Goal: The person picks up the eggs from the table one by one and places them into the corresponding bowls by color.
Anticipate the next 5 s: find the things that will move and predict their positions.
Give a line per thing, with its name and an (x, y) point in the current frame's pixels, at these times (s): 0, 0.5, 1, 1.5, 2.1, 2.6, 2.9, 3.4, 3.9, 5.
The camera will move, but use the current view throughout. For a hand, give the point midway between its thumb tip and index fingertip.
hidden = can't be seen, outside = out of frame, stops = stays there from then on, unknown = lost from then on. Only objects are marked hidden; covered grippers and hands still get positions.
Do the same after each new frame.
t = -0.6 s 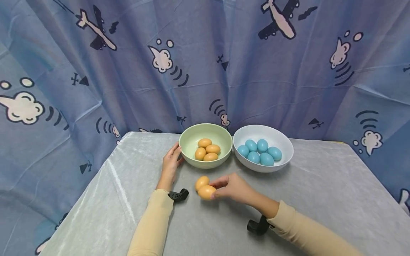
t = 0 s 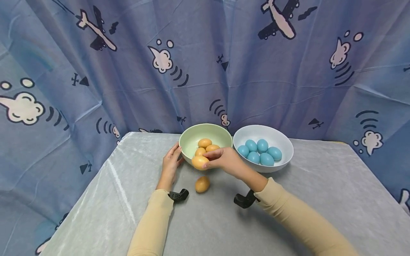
orange egg: (201, 163) (198, 149) (194, 143) (193, 145) (193, 149) (193, 153) stops
right hand: (209, 161) (206, 148) (202, 142) (201, 143) (200, 149) (199, 151) (200, 149) (204, 157) (207, 171) (212, 179)

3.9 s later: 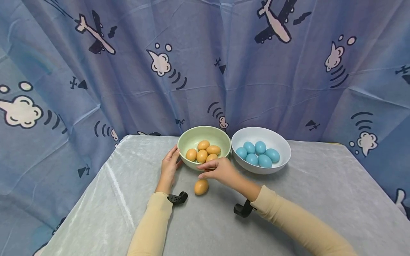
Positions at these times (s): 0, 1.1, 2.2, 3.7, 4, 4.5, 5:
orange egg: (201, 187) (201, 187) (201, 187) (198, 150) (198, 142) (196, 141) (195, 144)
right hand: (205, 173) (210, 181) (207, 184) (206, 148) (205, 141) (203, 140) (202, 143)

